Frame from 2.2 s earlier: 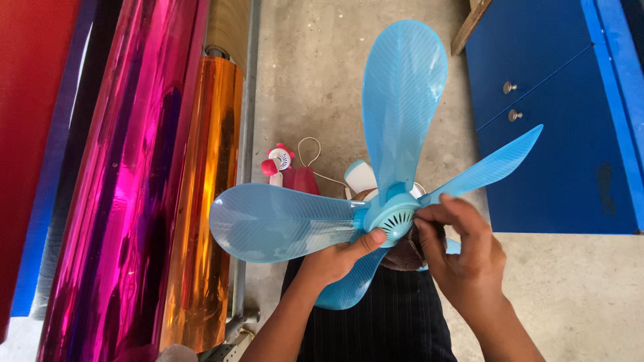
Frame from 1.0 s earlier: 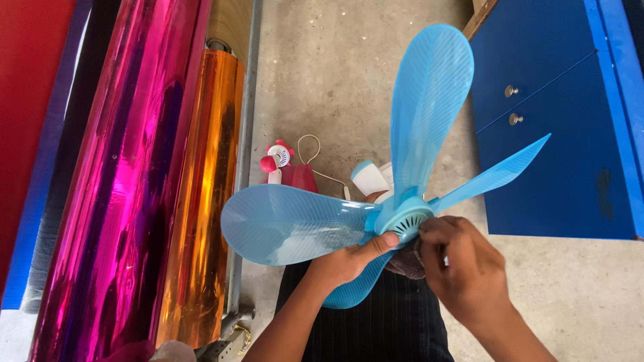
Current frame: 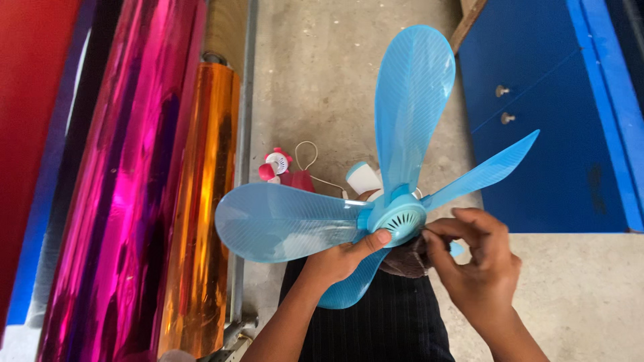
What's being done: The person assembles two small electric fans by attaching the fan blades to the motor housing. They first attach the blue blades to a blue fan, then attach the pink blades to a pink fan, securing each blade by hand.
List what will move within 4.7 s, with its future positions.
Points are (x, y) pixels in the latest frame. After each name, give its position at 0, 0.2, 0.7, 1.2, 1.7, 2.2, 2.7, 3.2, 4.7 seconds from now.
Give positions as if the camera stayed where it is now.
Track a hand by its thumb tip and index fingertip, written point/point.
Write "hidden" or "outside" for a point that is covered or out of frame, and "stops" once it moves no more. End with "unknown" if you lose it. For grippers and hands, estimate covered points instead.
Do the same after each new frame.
blue-bladed clip fan: (396, 215) (402, 218) (408, 222) (408, 222) (407, 223) (391, 216) (399, 220) (412, 225) (422, 221)
brown cloth: (408, 259) (410, 261) (410, 267) (407, 269) (409, 268) (404, 262) (408, 263) (411, 272) (420, 277)
left hand: (387, 235)/(380, 195) (393, 238)/(382, 197) (405, 244)/(398, 201) (400, 244)/(393, 201) (402, 245)/(394, 197) (394, 255)/(370, 179) (401, 248)/(388, 192) (412, 253)/(401, 222) (428, 252)/(417, 231)
right hand: (428, 234)/(462, 211) (425, 233)/(450, 221) (427, 242)/(444, 244) (423, 242)/(438, 245) (429, 232)/(449, 238) (431, 239)/(458, 227) (428, 233)/(460, 216) (432, 238)/(452, 235) (447, 227)/(476, 237)

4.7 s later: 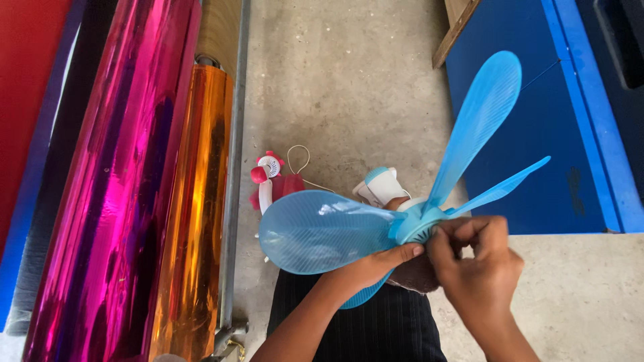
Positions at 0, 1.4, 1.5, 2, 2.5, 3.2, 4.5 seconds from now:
blue-bladed clip fan: (417, 222) (391, 219) (392, 221) (394, 223) (391, 221) (376, 216) (371, 214)
brown cloth: (415, 276) (402, 275) (401, 276) (401, 272) (398, 272) (392, 269) (388, 268)
left hand: (422, 252)/(411, 232) (392, 240)/(382, 197) (393, 241)/(383, 196) (394, 243)/(385, 202) (392, 241)/(382, 205) (374, 234)/(357, 196) (361, 225)/(354, 199)
right hand: (440, 227)/(468, 237) (423, 239)/(441, 257) (420, 237)/(437, 253) (416, 230)/(435, 244) (411, 233)/(418, 238) (401, 222)/(413, 230) (395, 223)/(413, 212)

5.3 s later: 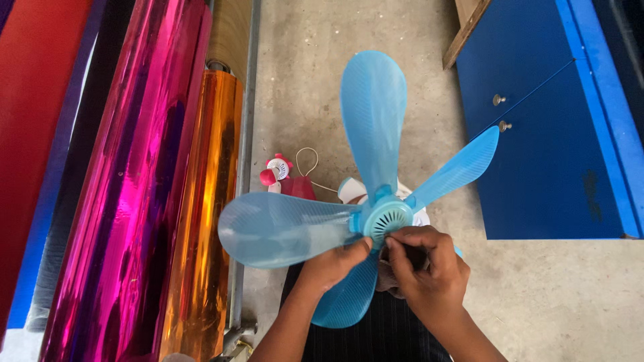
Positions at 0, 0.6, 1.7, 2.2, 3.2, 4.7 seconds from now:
blue-bladed clip fan: (386, 218) (402, 220) (406, 181) (466, 152) (424, 208) (415, 239)
brown cloth: (390, 277) (399, 283) (419, 282) (415, 256) (432, 296) (464, 277)
left hand: (370, 240)/(371, 209) (401, 252)/(390, 205) (400, 198)/(397, 193) (465, 154)/(451, 162) (410, 200)/(406, 175) (410, 250)/(386, 214)
right hand: (390, 242)/(409, 238) (401, 236)/(415, 243) (433, 220)/(426, 181) (440, 164)/(504, 139) (459, 222)/(431, 200) (461, 278)/(465, 263)

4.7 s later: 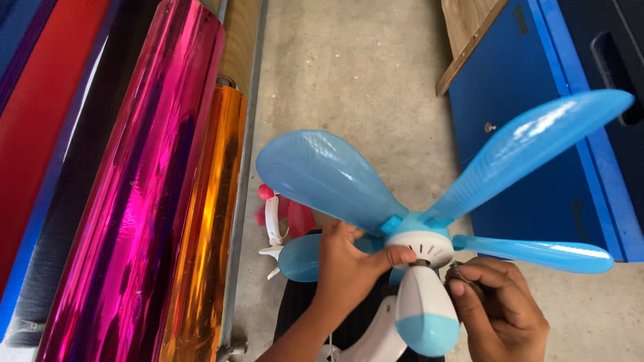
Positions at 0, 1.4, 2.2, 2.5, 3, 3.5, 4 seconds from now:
blue-bladed clip fan: (419, 244) (431, 253) (445, 253) (444, 252) (433, 240) (427, 224) (422, 216)
brown cloth: (461, 284) (472, 295) (480, 292) (474, 276) (483, 286) (459, 254) (448, 224)
left hand: (414, 254)/(391, 220) (427, 262)/(395, 221) (434, 267)/(407, 228) (428, 268)/(406, 228) (412, 251)/(395, 219) (405, 229)/(387, 197) (407, 225)/(386, 194)
right hand: (458, 284)/(462, 271) (485, 267)/(517, 254) (480, 263)/(530, 233) (470, 263)/(499, 235) (459, 257)/(463, 247) (473, 238)/(498, 233) (437, 221)/(450, 209)

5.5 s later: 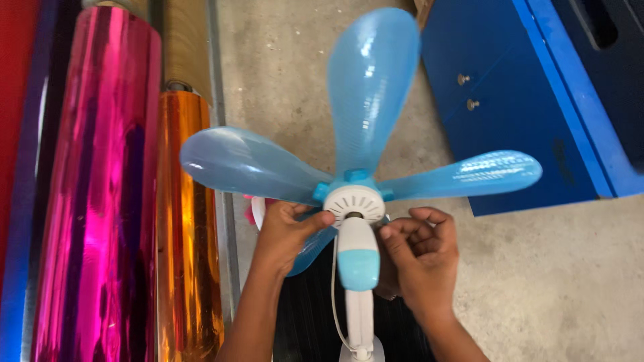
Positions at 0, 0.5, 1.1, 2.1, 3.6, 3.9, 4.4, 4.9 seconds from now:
blue-bladed clip fan: (353, 204) (351, 203) (342, 196) (375, 194) (363, 170) (330, 118) (334, 151) (335, 182)
brown cloth: (387, 271) (377, 260) (374, 245) (385, 290) (402, 232) (537, 261) (335, 218) (329, 231)
left hand: (335, 216)/(331, 198) (331, 216)/(328, 199) (322, 210)/(319, 194) (350, 213)/(338, 194) (332, 177)/(326, 168) (296, 120)/(292, 148) (309, 167)/(309, 163) (305, 220)/(315, 216)
right hand: (389, 231)/(413, 212) (375, 223)/(406, 207) (364, 221)/(399, 198) (398, 222)/(412, 202) (478, 187)/(513, 140) (537, 170)/(551, 138) (358, 179)/(360, 175) (349, 213)/(348, 203)

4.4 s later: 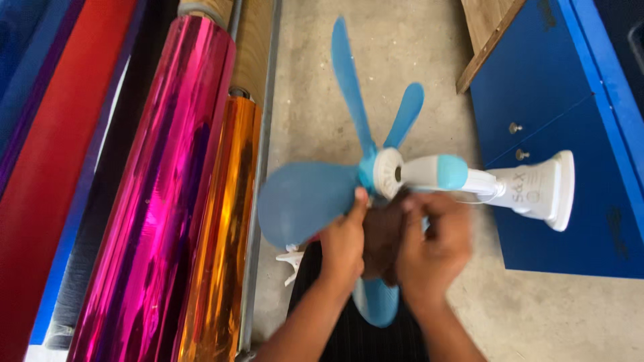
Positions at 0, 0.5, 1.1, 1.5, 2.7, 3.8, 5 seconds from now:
blue-bladed clip fan: (386, 173) (376, 202) (385, 220) (386, 225) (390, 228) (344, 153) (367, 128)
brown cloth: (384, 237) (373, 248) (403, 269) (431, 265) (398, 278) (416, 194) (367, 175)
left hand: (362, 185)/(358, 180) (343, 233)/(350, 231) (349, 243)/(359, 235) (350, 241)/(359, 239) (363, 253)/(372, 248) (330, 167)/(328, 183) (363, 230)/(355, 226)
right hand: (413, 204)/(416, 200) (394, 234)/(396, 225) (422, 242)/(424, 231) (461, 235)/(459, 226) (412, 261)/(406, 238) (386, 173)/(403, 117) (372, 146)/(377, 141)

